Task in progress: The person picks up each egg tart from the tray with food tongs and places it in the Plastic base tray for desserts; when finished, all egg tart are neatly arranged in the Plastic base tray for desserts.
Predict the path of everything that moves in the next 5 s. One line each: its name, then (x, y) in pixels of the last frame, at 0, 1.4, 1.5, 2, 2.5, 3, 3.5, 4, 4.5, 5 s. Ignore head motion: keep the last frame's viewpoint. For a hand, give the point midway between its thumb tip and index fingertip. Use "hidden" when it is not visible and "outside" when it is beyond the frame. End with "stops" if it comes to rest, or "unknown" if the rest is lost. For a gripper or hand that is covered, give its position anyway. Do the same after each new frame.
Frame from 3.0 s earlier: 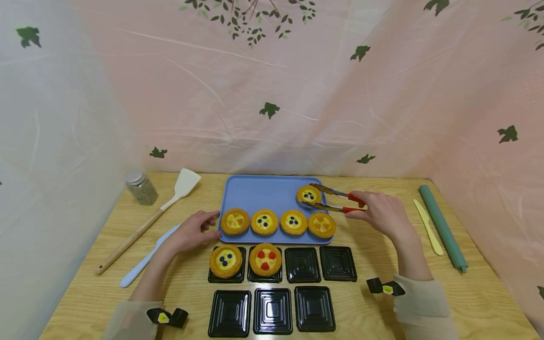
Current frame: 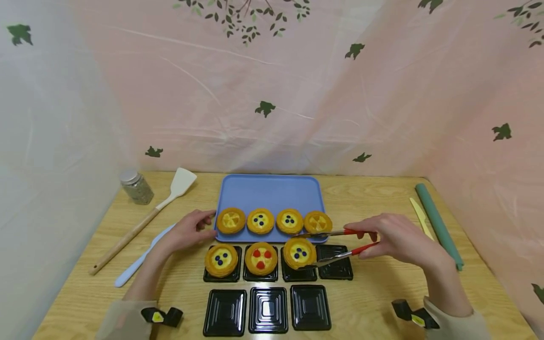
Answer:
red-handled metal tongs: (342, 244) (342, 247) (342, 247) (342, 248) (342, 247) (342, 248) (343, 247) (345, 246) (358, 225) (360, 221)
right hand: (351, 244) (349, 250) (349, 250) (350, 250) (350, 249) (350, 251) (351, 250) (353, 248) (367, 230) (370, 226)

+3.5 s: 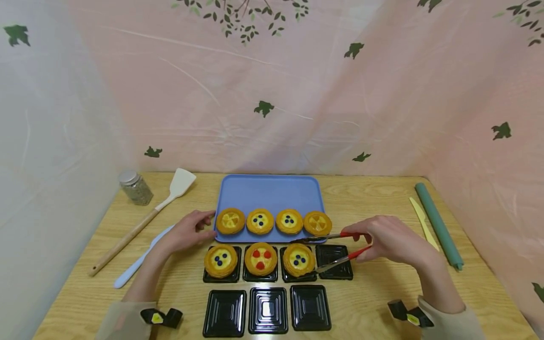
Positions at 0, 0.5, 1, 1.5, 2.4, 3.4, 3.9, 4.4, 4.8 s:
red-handled metal tongs: (341, 246) (343, 245) (356, 224) (359, 221) (357, 224) (357, 224) (357, 225) (361, 224) (373, 232)
egg tart with yellow fruit: (317, 224) (317, 224) (317, 224) (317, 224) (317, 224) (318, 224) (318, 224) (320, 223) (329, 231)
right hand: (349, 249) (351, 247) (365, 229) (369, 225) (367, 228) (367, 229) (367, 228) (370, 228) (383, 236)

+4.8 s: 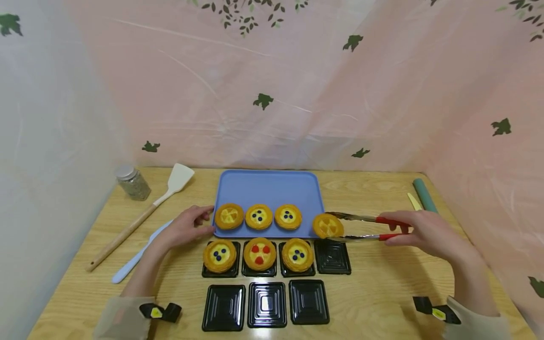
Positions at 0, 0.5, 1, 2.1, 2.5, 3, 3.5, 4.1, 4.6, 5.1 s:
red-handled metal tongs: (372, 228) (382, 241) (382, 245) (377, 246) (377, 246) (377, 245) (377, 246) (374, 241) (337, 211) (325, 210)
egg tart with yellow fruit: (328, 227) (335, 244) (336, 249) (331, 250) stops
right hand: (381, 232) (389, 245) (390, 248) (384, 249) (384, 249) (384, 248) (384, 249) (381, 244) (346, 217) (334, 214)

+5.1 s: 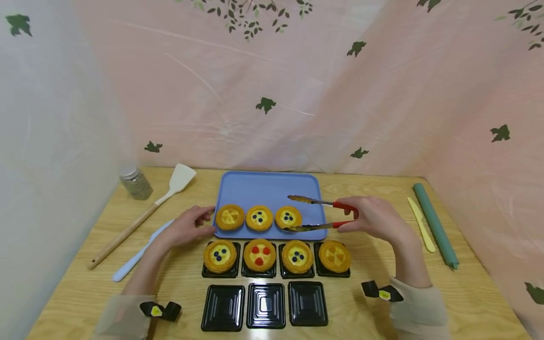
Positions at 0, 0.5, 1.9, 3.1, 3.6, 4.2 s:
red-handled metal tongs: (328, 214) (324, 218) (324, 217) (325, 218) (326, 216) (303, 228)
blueberry egg tart: (288, 218) (288, 218) (288, 219) (288, 219) (289, 216) (260, 235)
right hand: (337, 219) (335, 222) (334, 221) (335, 222) (337, 220) (315, 229)

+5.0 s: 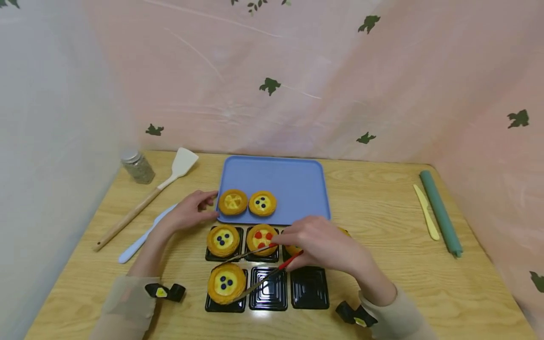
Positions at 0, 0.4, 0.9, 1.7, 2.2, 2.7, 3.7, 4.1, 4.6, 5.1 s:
red-handled metal tongs: (269, 260) (267, 264) (266, 263) (268, 265) (270, 256) (289, 208) (301, 202) stops
right hand: (279, 259) (277, 261) (277, 262) (277, 264) (281, 255) (298, 211) (308, 207) stops

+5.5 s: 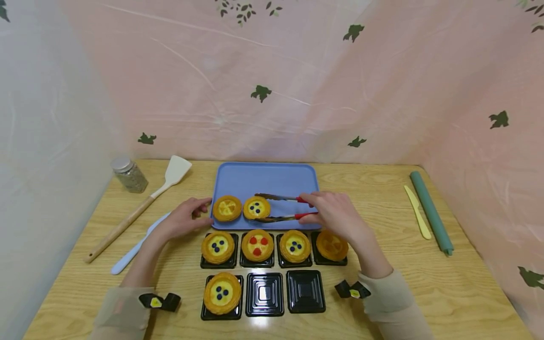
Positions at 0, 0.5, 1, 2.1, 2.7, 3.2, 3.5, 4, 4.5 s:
red-handled metal tongs: (292, 208) (292, 208) (293, 208) (317, 220) (308, 262) (306, 268) stops
blueberry egg tart: (257, 209) (257, 209) (258, 209) (271, 224) (265, 285) (265, 291) stops
right hand: (299, 212) (299, 211) (300, 211) (325, 222) (315, 262) (313, 268) stops

